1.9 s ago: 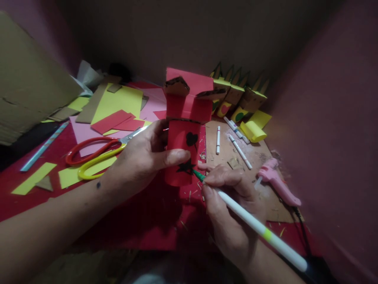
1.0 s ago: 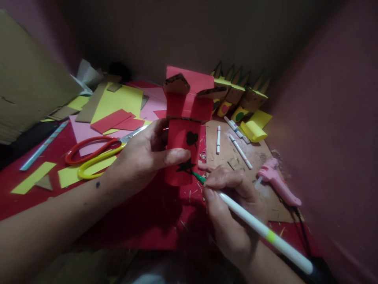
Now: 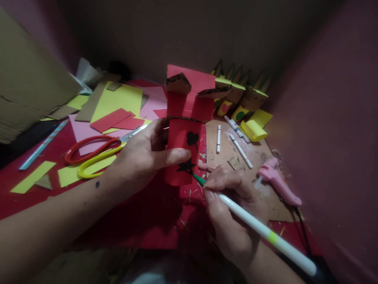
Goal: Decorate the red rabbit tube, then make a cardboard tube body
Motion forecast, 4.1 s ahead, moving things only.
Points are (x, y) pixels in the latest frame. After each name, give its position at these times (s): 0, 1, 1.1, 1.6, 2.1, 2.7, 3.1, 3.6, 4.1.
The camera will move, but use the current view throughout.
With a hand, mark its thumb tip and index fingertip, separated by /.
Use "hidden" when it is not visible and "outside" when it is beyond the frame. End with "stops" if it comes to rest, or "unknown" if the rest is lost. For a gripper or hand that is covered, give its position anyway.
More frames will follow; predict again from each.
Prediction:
red cardboard rabbit tube: (186, 129) (185, 128) (185, 128) (186, 129) (187, 129) (187, 128) (187, 128) (187, 128) (180, 123)
white marker with green tip: (255, 224) (255, 224) (254, 223) (255, 224) (250, 222) (252, 222) (250, 222) (251, 222) (266, 226)
left hand: (194, 154)/(188, 125) (196, 152)/(188, 124) (195, 151)/(188, 124) (195, 153)/(188, 126) (196, 153)/(188, 127) (195, 152)/(188, 126) (194, 153)/(187, 127) (193, 153)/(188, 129) (187, 140)/(188, 124)
right hand: (207, 187)/(210, 196) (207, 185)/(210, 196) (207, 185)/(209, 195) (207, 185)/(210, 195) (205, 185)/(207, 193) (206, 185)/(208, 193) (204, 185)/(205, 192) (205, 186)/(206, 194) (216, 186)/(222, 189)

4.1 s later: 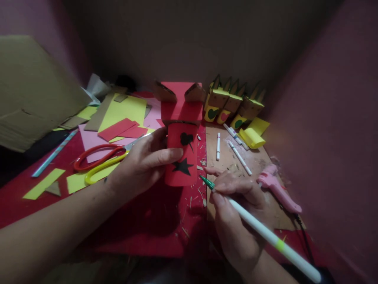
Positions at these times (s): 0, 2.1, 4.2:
red cardboard rabbit tube: (182, 134) (192, 106) (181, 131)
white marker with green tip: (260, 229) (232, 147) (213, 151)
left hand: (188, 150)/(189, 135) (170, 139)/(171, 117) (172, 146)/(166, 132)
right hand: (215, 192)/(220, 195) (209, 140)/(216, 128) (197, 162)/(206, 143)

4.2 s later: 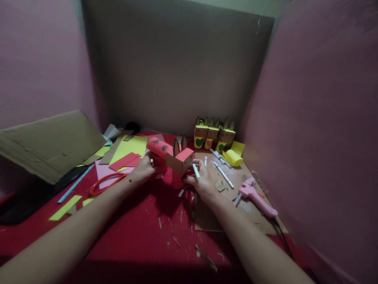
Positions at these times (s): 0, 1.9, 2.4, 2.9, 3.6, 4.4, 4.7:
red cardboard rabbit tube: (171, 157) hidden hidden (189, 132) stops
white marker with green tip: (196, 170) (204, 173) (204, 174) (198, 175) (229, 157) (217, 167) (216, 168)
white marker cap: (181, 192) (181, 192) (181, 192) (181, 192) (181, 192) (179, 170) (182, 171)
right hand: (184, 179)/(191, 164) (195, 170)/(196, 162) (194, 171)/(197, 163) (191, 171)/(192, 160) (216, 151)/(217, 150) (209, 167)/(210, 167) (209, 168)/(211, 168)

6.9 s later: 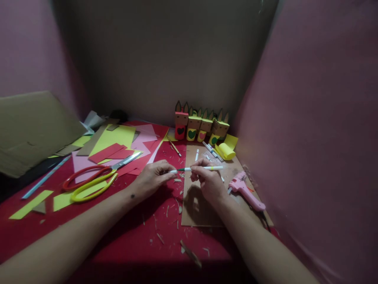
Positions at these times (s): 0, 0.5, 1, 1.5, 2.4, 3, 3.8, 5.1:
white marker with green tip: (201, 169) (199, 170) (195, 172) (179, 153) (203, 154) (205, 159) stops
white marker cap: (174, 171) (175, 172) (172, 176) (161, 159) hidden hidden hidden hidden
left hand: (176, 173)/(176, 176) (178, 174)/(178, 177) (171, 178)/(174, 182) (165, 161)/(163, 166) (206, 156)/(200, 156) (173, 163)/(173, 163) (181, 188)/(180, 186) (163, 208)/(163, 216)
right hand: (192, 169)/(195, 170) (189, 170)/(191, 171) (184, 173)/(188, 174) (173, 176)/(179, 182) (154, 223)/(164, 220) (155, 229)/(161, 224) (174, 196)/(174, 202) (179, 186)/(179, 190)

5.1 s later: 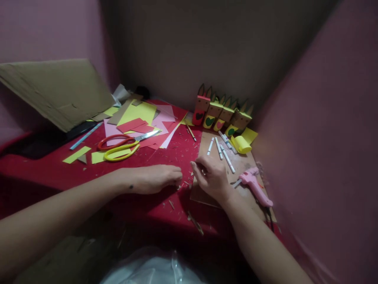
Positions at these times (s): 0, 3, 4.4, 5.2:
left hand: (176, 180)/(175, 187) (150, 149)/(157, 155) (187, 168)/(185, 171) (128, 109)/(125, 111)
right hand: (194, 164)/(193, 168) (159, 244)/(161, 222) (191, 161)/(191, 171) (240, 137)/(232, 139)

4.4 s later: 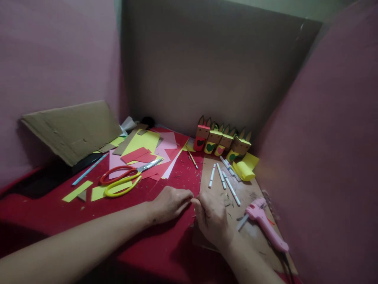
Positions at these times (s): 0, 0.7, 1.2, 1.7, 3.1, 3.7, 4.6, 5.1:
brown cardboard sheet: (76, 129) (76, 129) (76, 129) (76, 129) hidden (197, 167) (193, 162) (201, 159)
small red paper piece: (135, 155) (135, 155) (135, 155) (131, 142) (133, 156) stops
left hand: (190, 202)/(187, 205) (134, 144)/(130, 144) unknown
right hand: (195, 201)/(194, 211) (242, 172)/(234, 173) (263, 179)/(253, 180) (255, 181)/(247, 183) (220, 178)/(216, 181) (214, 175)/(214, 174) (218, 180)/(214, 178) (198, 186)/(194, 183)

